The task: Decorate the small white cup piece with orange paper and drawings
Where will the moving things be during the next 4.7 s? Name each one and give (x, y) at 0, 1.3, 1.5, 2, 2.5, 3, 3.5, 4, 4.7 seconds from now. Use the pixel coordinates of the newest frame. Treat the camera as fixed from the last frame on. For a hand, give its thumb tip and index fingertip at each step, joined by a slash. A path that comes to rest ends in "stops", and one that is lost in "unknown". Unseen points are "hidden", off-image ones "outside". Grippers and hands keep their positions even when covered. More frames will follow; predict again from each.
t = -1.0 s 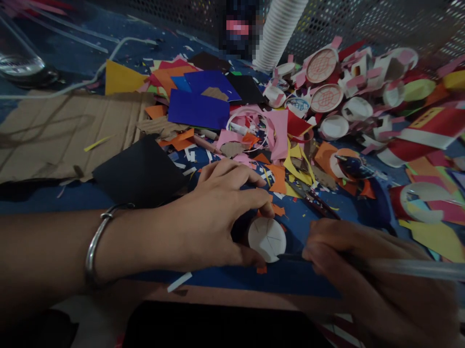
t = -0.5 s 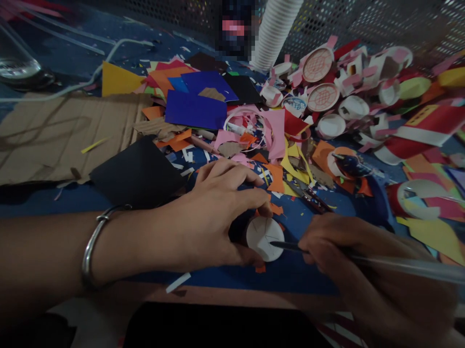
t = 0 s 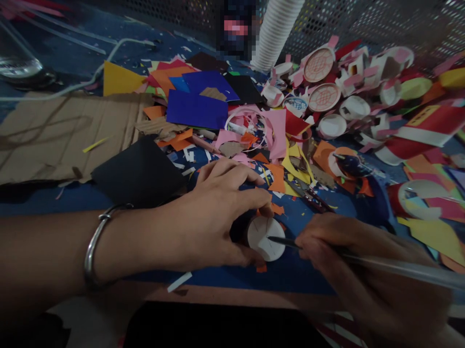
clear pen with black tip: (371, 262) (361, 257) (363, 258) (371, 264) (374, 271) (364, 271) (366, 265) (367, 268) (366, 261)
right hand: (308, 239)/(306, 252) (295, 234)/(293, 243) (297, 233)/(294, 242) (303, 236)/(299, 249) (306, 246)/(306, 258) (299, 243)/(298, 257) (296, 243)/(294, 251) (298, 246)/(295, 257) (297, 251)/(300, 268)

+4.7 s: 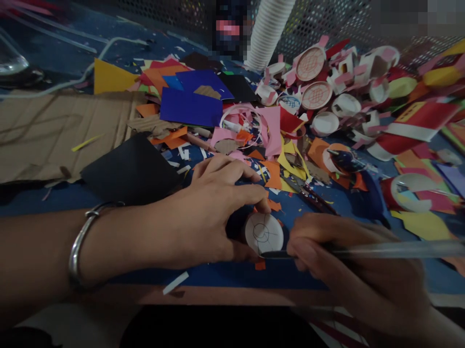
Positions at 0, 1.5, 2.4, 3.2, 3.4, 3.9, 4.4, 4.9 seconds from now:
clear pen with black tip: (363, 251) (374, 228) (371, 239) (375, 236) (370, 238) (366, 240) stops
right hand: (294, 245)/(298, 263) (301, 220)/(301, 234) (294, 224)/(293, 241) (291, 222)/(293, 236) (285, 221)/(284, 231) stops

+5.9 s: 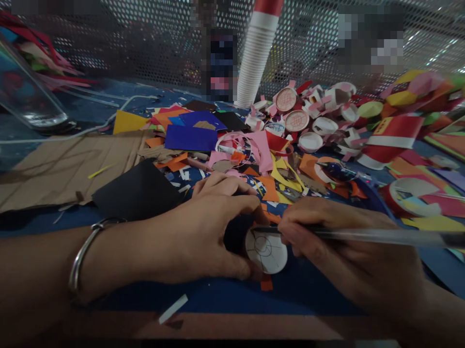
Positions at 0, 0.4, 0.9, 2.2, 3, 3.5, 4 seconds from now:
clear pen with black tip: (359, 235) (358, 238) (356, 244) (357, 225) (359, 235) (388, 247) (322, 206)
right hand: (284, 225)/(284, 237) (284, 228)/(282, 235) (286, 229)/(285, 242) (283, 244)/(295, 274) (272, 225)/(270, 236) (288, 236)/(290, 252) (264, 222)/(274, 243)

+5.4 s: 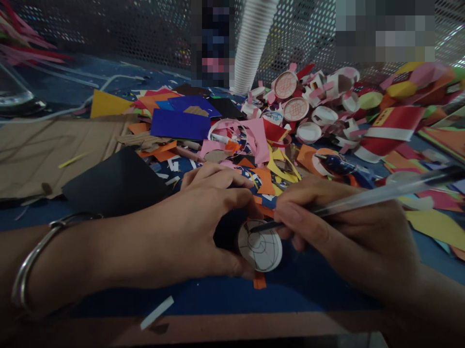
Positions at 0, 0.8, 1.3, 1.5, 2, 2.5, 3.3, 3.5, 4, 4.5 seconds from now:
clear pen with black tip: (356, 201) (356, 202) (355, 198) (356, 201) (357, 210) (352, 210) (361, 211) (367, 213) (363, 219) (360, 219)
right hand: (274, 209)/(282, 231) (273, 210)/(285, 237) (274, 207)/(282, 229) (272, 206)/(282, 227) (273, 209)/(277, 226) (279, 209)/(286, 237) (283, 209)/(284, 226) (282, 210)/(280, 225) (285, 214)/(282, 226) (288, 218)/(285, 234)

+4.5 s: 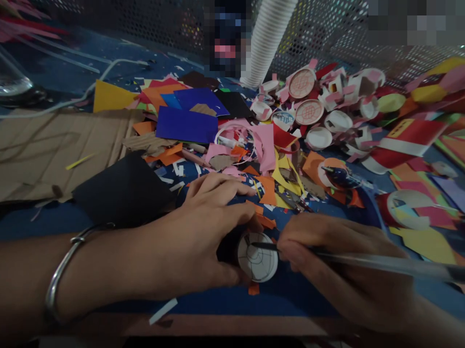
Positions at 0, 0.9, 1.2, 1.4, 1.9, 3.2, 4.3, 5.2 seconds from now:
clear pen with black tip: (357, 260) (359, 265) (359, 266) (358, 264) (358, 270) (358, 265) (359, 269) (359, 265)

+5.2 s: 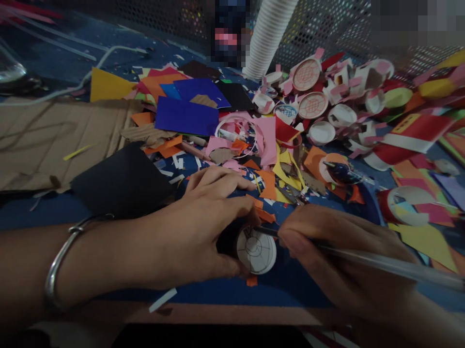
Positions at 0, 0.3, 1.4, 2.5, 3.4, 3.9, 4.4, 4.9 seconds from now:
right hand: (291, 228)/(284, 251) (292, 230)/(285, 249) (296, 226)/(291, 245) (296, 226)/(293, 243) (297, 231)/(292, 251) (293, 226)/(290, 243) (302, 225)/(294, 247) (295, 226)/(287, 244)

